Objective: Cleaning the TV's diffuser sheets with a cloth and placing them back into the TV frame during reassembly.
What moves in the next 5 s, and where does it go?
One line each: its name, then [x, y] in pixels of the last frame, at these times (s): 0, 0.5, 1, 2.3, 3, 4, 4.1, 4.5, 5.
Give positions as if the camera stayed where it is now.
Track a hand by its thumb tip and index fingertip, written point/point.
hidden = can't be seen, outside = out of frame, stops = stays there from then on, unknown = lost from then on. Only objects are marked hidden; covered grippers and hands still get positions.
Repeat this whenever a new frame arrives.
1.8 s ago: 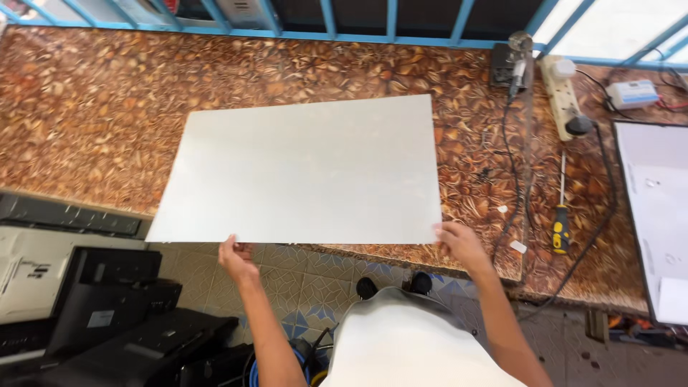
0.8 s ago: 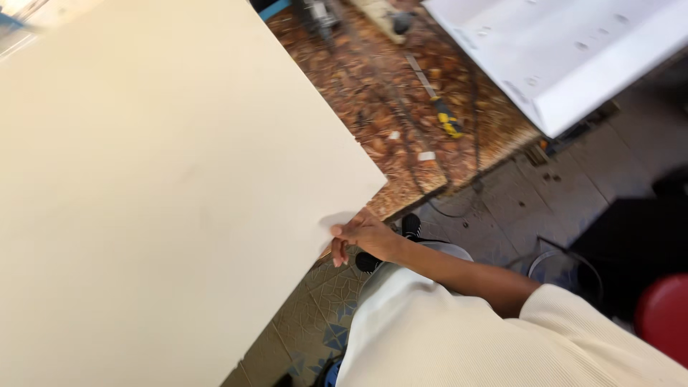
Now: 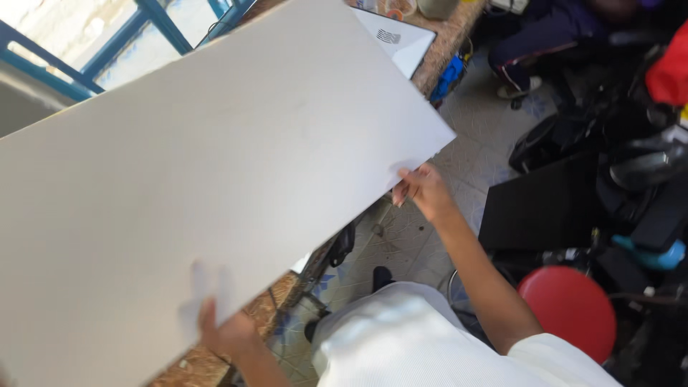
white rectangular diffuser sheet: [199, 183] [271, 142] [294, 112] [303, 109] [311, 113] [295, 131] [295, 130] [294, 137] [309, 144]
left hand: [203, 272]/[188, 256] [284, 227]/[267, 228] [313, 186]/[319, 190] [332, 188]/[350, 184] [353, 187]/[371, 178] [274, 263]/[277, 259] [275, 262]/[277, 260] [272, 263]/[272, 260] [272, 266]/[264, 265]
right hand: [401, 179]/[392, 176] [411, 102]/[409, 103] [409, 64]/[405, 62] [413, 64]/[412, 69] [414, 62]/[415, 71] [421, 58]/[424, 67] [423, 59]/[423, 67] [431, 62]/[424, 72] [432, 65]/[426, 77]

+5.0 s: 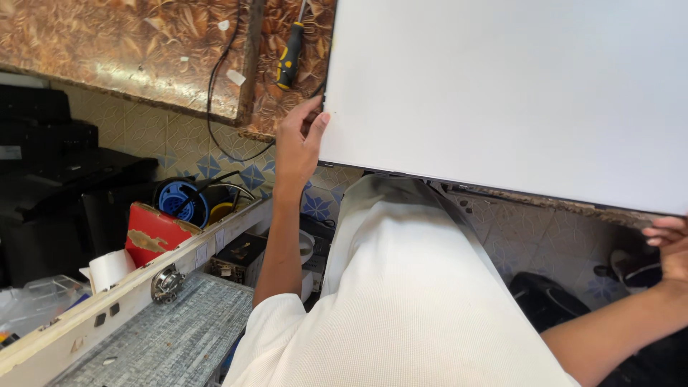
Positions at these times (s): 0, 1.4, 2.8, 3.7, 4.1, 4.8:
white rectangular diffuser sheet: [521, 81] [538, 53] [580, 66] [578, 66] [579, 65] [577, 73]
left hand: [328, 119]/[327, 103] [437, 157]/[445, 150] [346, 102]/[338, 76] [347, 107]/[335, 75] stops
right hand: outside/[669, 206] outside outside outside outside outside

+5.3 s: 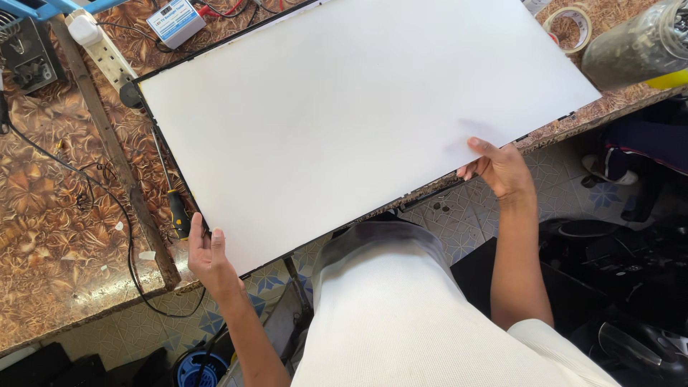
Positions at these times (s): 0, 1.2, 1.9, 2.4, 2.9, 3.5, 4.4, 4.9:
white rectangular diffuser sheet: [349, 113] hidden hidden [312, 139] [303, 133] [324, 128] [344, 95] [351, 103]
left hand: [217, 238]/[195, 222] [217, 224]/[191, 212] [369, 253]/[390, 224] [372, 226]/[415, 248] [368, 217]/[401, 229] [378, 212]/[382, 213] [371, 185]/[394, 185] [380, 177]/[408, 182]

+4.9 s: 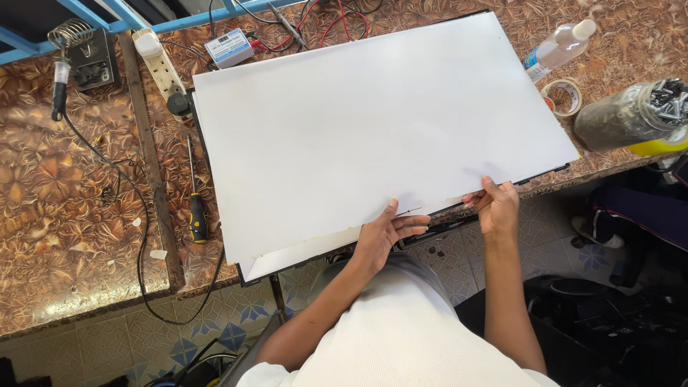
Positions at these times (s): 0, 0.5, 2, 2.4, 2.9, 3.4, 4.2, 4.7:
white rectangular diffuser sheet: [371, 140] [369, 137] [380, 133] [343, 154] [338, 169] [353, 166] [368, 143] [373, 145]
left hand: [393, 206]/[418, 214] [393, 209]/[422, 217] [219, 205]/[209, 187] [214, 210]/[203, 192] [215, 211]/[204, 195] [221, 210]/[210, 193] [231, 226]/[220, 216] [229, 224]/[219, 214]
right hand: [486, 185]/[486, 185] [487, 184]/[487, 189] [488, 190]/[488, 204] [485, 205]/[482, 209] [491, 205]/[487, 209] [477, 212]/[476, 223] [543, 190]/[560, 179] [547, 191]/[568, 182]

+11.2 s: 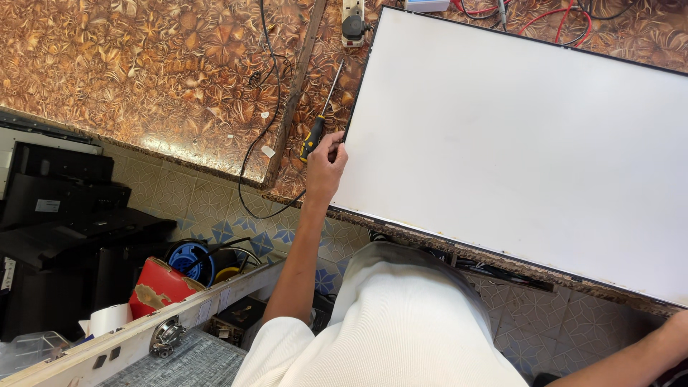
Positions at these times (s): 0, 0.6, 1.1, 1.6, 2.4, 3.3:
white rectangular diffuser sheet: [527, 151] [526, 152] [542, 153] [523, 164] [531, 160] [528, 160]

